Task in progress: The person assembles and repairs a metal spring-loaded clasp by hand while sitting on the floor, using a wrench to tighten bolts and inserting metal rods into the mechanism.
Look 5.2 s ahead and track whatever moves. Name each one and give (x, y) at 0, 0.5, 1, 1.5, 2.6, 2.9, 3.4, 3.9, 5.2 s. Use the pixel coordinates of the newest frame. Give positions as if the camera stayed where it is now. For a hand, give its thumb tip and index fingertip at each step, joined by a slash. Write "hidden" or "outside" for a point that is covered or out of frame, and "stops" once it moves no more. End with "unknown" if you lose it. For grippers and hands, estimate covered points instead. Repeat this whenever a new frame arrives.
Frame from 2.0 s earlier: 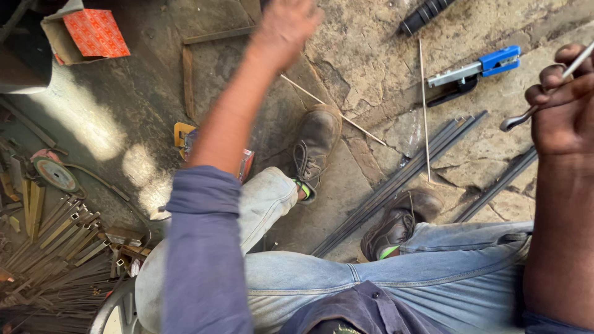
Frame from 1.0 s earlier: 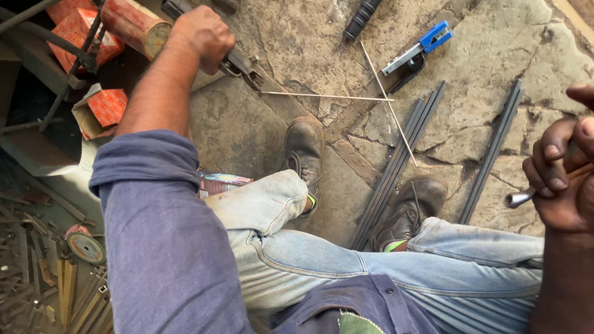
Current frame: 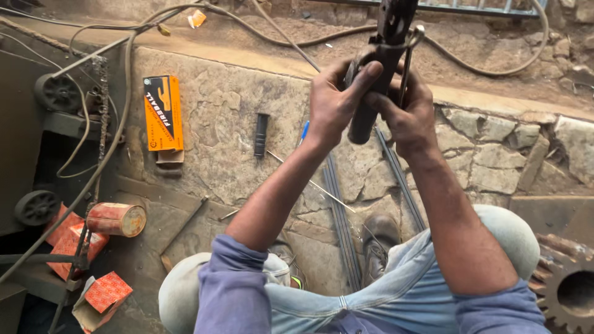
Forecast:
dark metal spring-loaded clasp: (382, 56) (353, 66) (263, 42) (325, 61) (341, 65) (347, 67) (375, 91) (375, 75) (319, 58)
silver ring wrench: (406, 79) (373, 116) (419, 135) (377, 125) (379, 129) (387, 130) (420, 106) (404, 81) (377, 92)
left hand: (377, 66)/(373, 68) (320, 32)/(327, 10) (230, 17)/(266, 3) (292, 42)/(314, 52) (316, 57)/(332, 72) (324, 58)/(341, 78) (358, 74)/(369, 97) (348, 63)/(356, 86) (306, 55)/(324, 72)
right hand: (368, 96)/(381, 61) (350, 118)/(357, 103) (409, 134)/(400, 124) (377, 132)/(373, 115) (381, 131)/(371, 142) (390, 135)/(384, 152) (439, 110)/(434, 100) (388, 101)/(385, 98) (387, 111)/(375, 103)

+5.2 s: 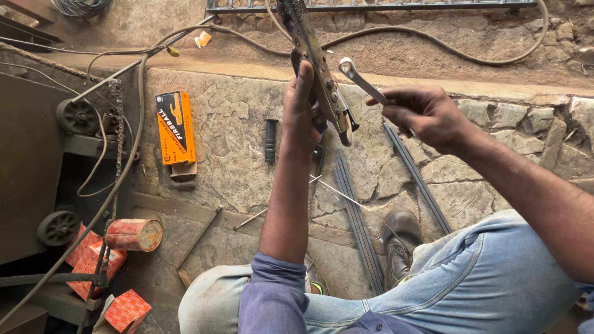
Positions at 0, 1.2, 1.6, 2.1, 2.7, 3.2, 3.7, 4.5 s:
dark metal spring-loaded clasp: (317, 70) (306, 74) (344, 89) (376, 90) (374, 84) (366, 88) (298, 101) (347, 110)
silver ring wrench: (379, 96) (361, 112) (393, 107) (434, 92) (394, 79) (382, 82) (367, 115) (388, 97)
left hand: (304, 67)/(323, 83) (285, 75)/(314, 74) (326, 73)/(345, 103) (359, 94)/(364, 102) (364, 105)/(366, 92) (363, 95)/(362, 91) (297, 110)/(300, 117) (344, 128)/(350, 124)
right hand: (390, 114)/(377, 108) (370, 121)/(360, 125) (397, 110)/(394, 100) (433, 64)/(445, 52) (387, 99)/(382, 101) (383, 97)/(383, 102) (378, 125)/(371, 125) (396, 93)/(386, 92)

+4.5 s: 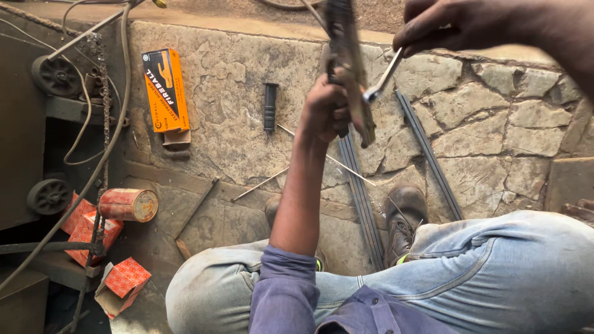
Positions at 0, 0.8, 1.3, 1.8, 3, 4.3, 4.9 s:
dark metal spring-loaded clasp: (349, 72) (351, 54) (377, 56) (377, 57) (371, 59) outside outside
silver ring wrench: (397, 58) (468, 73) (410, 60) (416, 45) (401, 53) outside outside
left hand: (345, 94)/(352, 89) (352, 73)/(350, 68) (371, 79)/(371, 69) (377, 83)/(376, 71) (369, 79)/(368, 69) outside (401, 16)/outside
right hand: (407, 53)/(396, 52) (452, 77)/(460, 70) (396, 81)/(398, 89) (395, 73)/(398, 61) (392, 76)/(392, 73) outside (432, 5)/(431, 1)

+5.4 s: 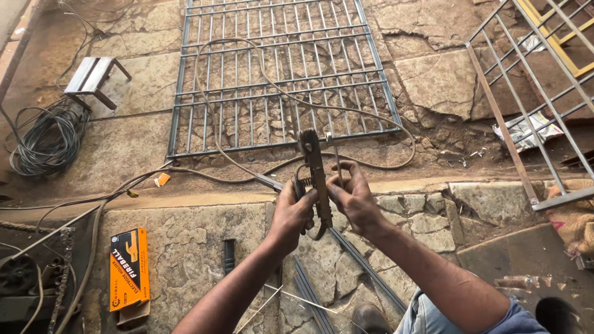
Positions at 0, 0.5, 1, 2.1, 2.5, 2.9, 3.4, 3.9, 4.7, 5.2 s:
left hand: (318, 189)/(309, 188) (314, 191)/(310, 187) (312, 191)/(308, 185) (306, 193)/(307, 186) (314, 193)/(314, 186) (312, 190)/(313, 186) (311, 189)/(311, 185) (308, 189)/(309, 185) (312, 187)/(312, 182) (320, 191)/(321, 185)
right hand: (328, 187)/(333, 169) (329, 186)/(331, 187) (325, 190)/(330, 185) (321, 187)/(321, 186) (328, 183)/(328, 183) (325, 186)/(330, 180) (324, 184)/(327, 182) (324, 186)/(327, 182) (326, 185)/(330, 176) (334, 185)/(339, 181)

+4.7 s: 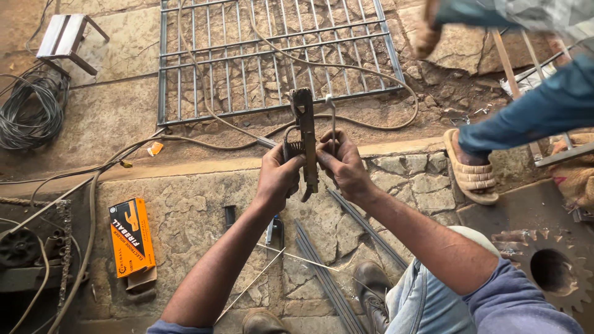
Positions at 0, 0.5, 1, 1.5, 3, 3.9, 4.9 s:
dark metal spring-loaded clasp: (306, 143) (317, 145) (322, 147) (327, 155) (324, 158) (325, 163) (319, 208)
silver ring wrench: (333, 132) (342, 134) (344, 141) (350, 149) (352, 159) (352, 162) (334, 208)
left hand: (305, 156)/(305, 151) (314, 160)/(315, 154) (319, 160)/(321, 155) (325, 162)/(325, 159) (322, 164)/(320, 159) (322, 166)/(323, 163) (312, 210)/(312, 214)
right hand: (320, 153)/(324, 144) (328, 153)/(333, 148) (332, 154)/(336, 150) (336, 159)/(342, 153) (339, 169)/(346, 159) (339, 170)/(344, 159) (330, 214)/(328, 211)

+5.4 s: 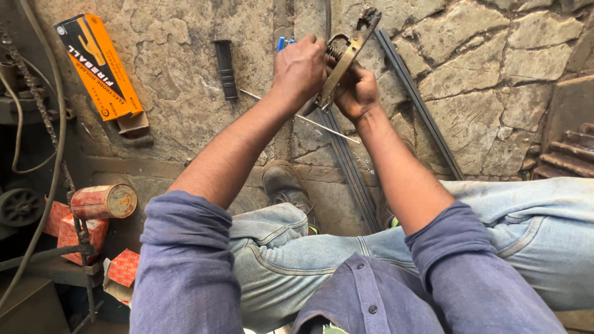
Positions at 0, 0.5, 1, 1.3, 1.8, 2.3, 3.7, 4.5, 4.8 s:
dark metal spring-loaded clasp: (345, 59) (324, 48) (325, 44) (335, 34) (333, 27) (338, 27) (344, 21) (351, 21) (341, 18)
silver ring wrench: (320, 97) (354, 61) (350, 57) (357, 59) (347, 48) (358, 43) (357, 44) (356, 45) (348, 44)
left hand: (324, 58)/(319, 57) (311, 49)/(312, 42) (318, 67)/(304, 35) (317, 65)/(316, 23) (314, 57)/(318, 20) (296, 54)/(301, 33) (306, 55)/(321, 49) (311, 55)/(304, 50) (311, 56)/(305, 52)
right hand: (350, 62)/(332, 56) (350, 64)/(344, 64) (337, 65)/(336, 56) (341, 59)/(342, 54) (330, 41)/(335, 37) (340, 28)/(344, 28) (341, 23)/(338, 36) (337, 28)/(335, 38) (329, 28)/(331, 45)

